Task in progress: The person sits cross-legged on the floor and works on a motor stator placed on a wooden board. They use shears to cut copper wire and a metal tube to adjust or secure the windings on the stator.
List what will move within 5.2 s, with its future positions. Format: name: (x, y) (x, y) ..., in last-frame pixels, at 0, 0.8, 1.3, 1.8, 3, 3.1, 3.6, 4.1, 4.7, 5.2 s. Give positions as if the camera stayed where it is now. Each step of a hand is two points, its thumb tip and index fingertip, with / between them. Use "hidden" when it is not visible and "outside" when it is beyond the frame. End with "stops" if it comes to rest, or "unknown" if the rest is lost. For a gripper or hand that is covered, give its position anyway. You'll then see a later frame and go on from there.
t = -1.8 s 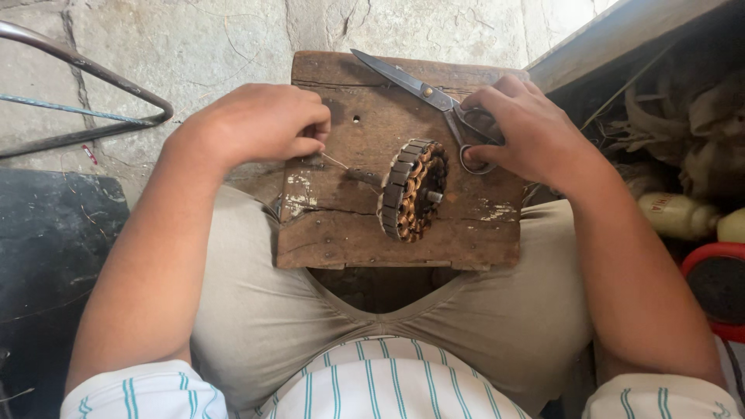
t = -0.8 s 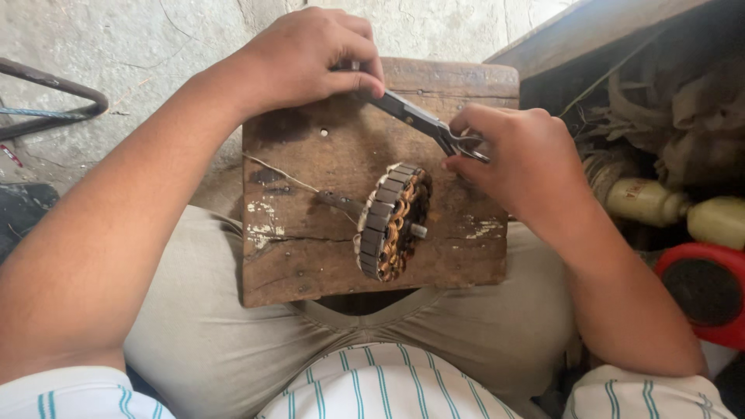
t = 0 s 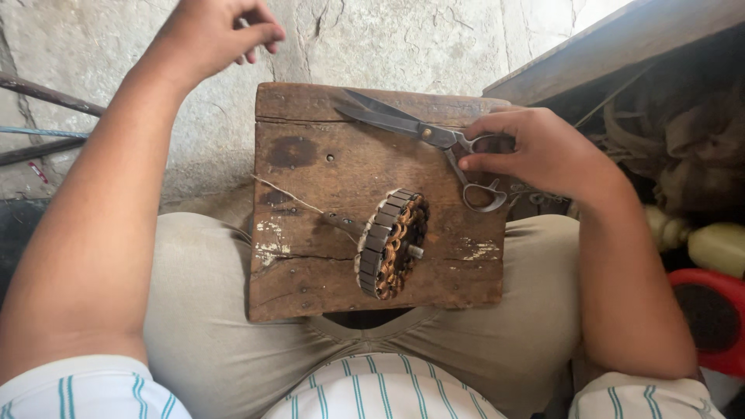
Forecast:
round motor stator with shaft: (390, 244) (390, 244) (390, 244) (390, 237) (361, 195) (364, 195) (364, 191) (353, 196) (357, 183) (369, 190)
thin off-white string: (290, 196) (290, 196) (290, 196) (290, 196) (290, 196) (290, 196) (322, 218) (358, 243) (357, 242) (350, 232)
left hand: (287, 30)/(282, 32) (250, 90)/(271, 81) (279, 101)/(276, 81) (327, 79)/(320, 77) (391, 163)/(359, 153) (396, 165)/(363, 156) (389, 241)/(365, 184) (344, 271)/(365, 193) (345, 282)/(342, 268) (322, 248)/(319, 239)
right hand: (466, 164)/(467, 135) (433, 173)/(442, 120) (351, 312)/(311, 235) (380, 283)/(372, 179) (406, 220)/(401, 185) (396, 216)/(392, 182) (395, 227)/(407, 211) (408, 221)/(409, 214) (416, 196)/(420, 160) (423, 203)/(391, 174)

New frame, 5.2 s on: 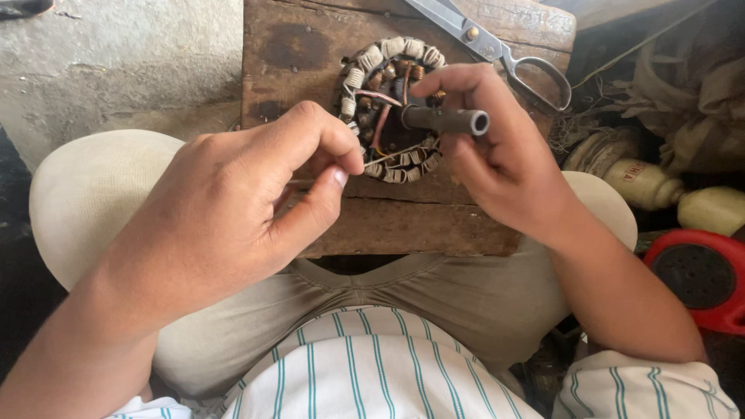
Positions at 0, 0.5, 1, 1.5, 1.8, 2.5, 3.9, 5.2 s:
round motor stator with shaft: (393, 111) (395, 109) (392, 116) (393, 111) (394, 105) (395, 107) (389, 96) (390, 94)
thin off-white string: (380, 159) (389, 229) (383, 238) stops
left hand: (341, 177)/(338, 166) (340, 314)/(384, 281) (348, 218)/(363, 198) (361, 180)/(376, 169) (382, 157)/(372, 145) (383, 190)/(383, 162) (366, 144)/(361, 146) (364, 163)/(363, 157)
right hand: (458, 133)/(428, 90) (446, 138)/(419, 99) (447, 146)/(463, 121) (414, 207)/(425, 183) (399, 190)/(413, 166) (424, 157)/(431, 142) (389, 184)/(393, 82) (393, 178)/(391, 109)

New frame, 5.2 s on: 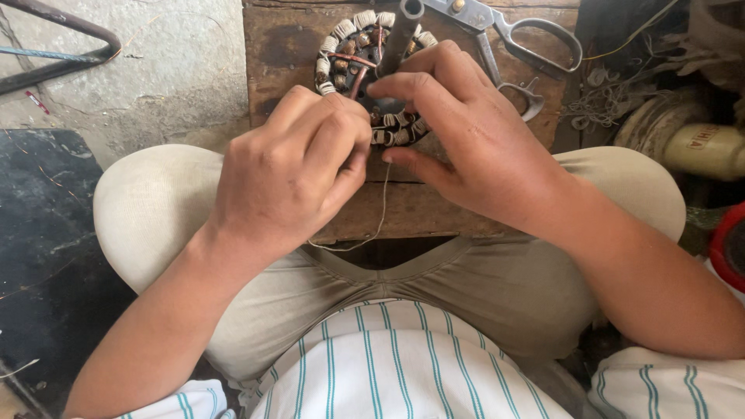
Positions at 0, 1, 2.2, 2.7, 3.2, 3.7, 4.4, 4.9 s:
left hand: (362, 147)/(353, 138) (366, 142)/(351, 140) (363, 140)/(352, 151) (357, 143)/(346, 153) (342, 141)/(331, 141) (360, 140)/(349, 133) (365, 159)/(362, 150) (363, 158)/(357, 149)
right hand: (393, 160)/(375, 90) (379, 141)/(383, 121) (379, 142)/(381, 120) (377, 141)/(374, 118) (374, 137)/(378, 117) (380, 139)/(384, 118) (386, 168)/(395, 134) (396, 158)/(392, 137)

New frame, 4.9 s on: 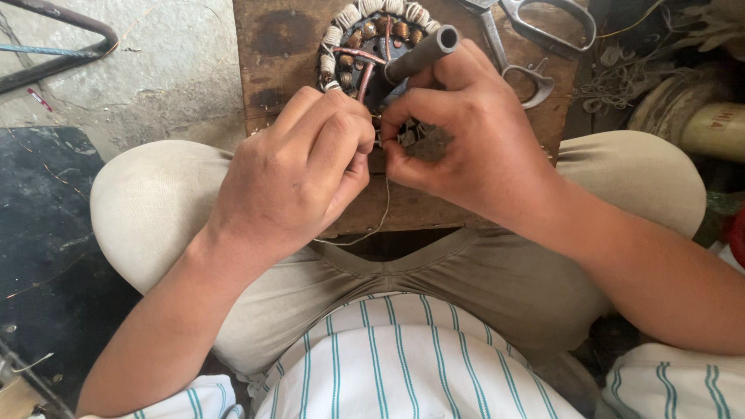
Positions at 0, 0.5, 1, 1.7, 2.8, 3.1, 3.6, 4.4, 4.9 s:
left hand: (362, 150)/(355, 141) (373, 145)/(373, 129) (384, 145)/(366, 140) (375, 155)/(381, 132) (379, 146)/(381, 127) (366, 147)/(378, 125) (373, 141)/(367, 126) (364, 144)/(369, 129) (361, 139)/(365, 126)
right hand: (397, 148)/(392, 127) (407, 150)/(407, 123) (388, 154)/(392, 122) (428, 185)/(428, 165) (406, 172)/(410, 150) (403, 165)/(401, 143) (416, 167)/(410, 150) (401, 169)/(401, 141) (396, 169)/(397, 141)

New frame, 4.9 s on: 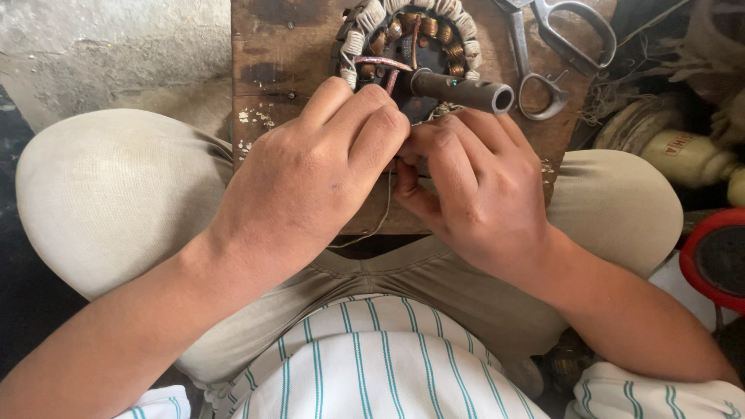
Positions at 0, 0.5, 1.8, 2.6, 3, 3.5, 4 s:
left hand: (370, 133)/(379, 121) (373, 132)/(382, 120) (372, 128)/(376, 120) (367, 135)/(373, 124) (374, 125)/(378, 120) (390, 125)/(383, 123) (408, 133)/(378, 119)
right hand: (401, 169)/(412, 141) (423, 170)/(424, 138) (399, 166)/(410, 143) (403, 160)/(414, 138) (402, 163)/(410, 135) (416, 156)/(416, 124) (433, 137)/(453, 118)

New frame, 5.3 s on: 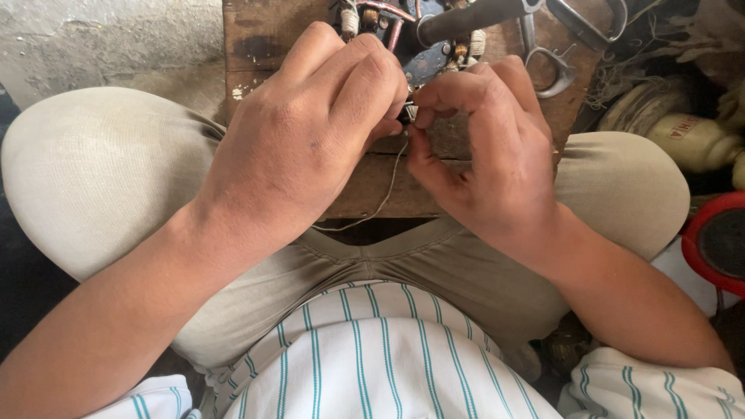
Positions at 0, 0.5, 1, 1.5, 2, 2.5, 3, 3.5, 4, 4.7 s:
left hand: (393, 96)/(384, 95) (392, 97)/(382, 92) (392, 95)/(380, 93) (385, 92)/(381, 90) (385, 96)/(380, 89) (388, 97)/(382, 90) (378, 94)/(380, 81) (374, 92)/(381, 86) (377, 93)/(378, 93) (391, 97)/(375, 94)
right hand: (424, 125)/(432, 98) (411, 139)/(413, 102) (418, 138)/(426, 115) (416, 125)/(416, 100) (416, 139)/(422, 119) (417, 129)/(421, 114) (443, 116)/(453, 105) (411, 123)/(438, 92) (411, 139)/(416, 113) (416, 125)/(420, 95)

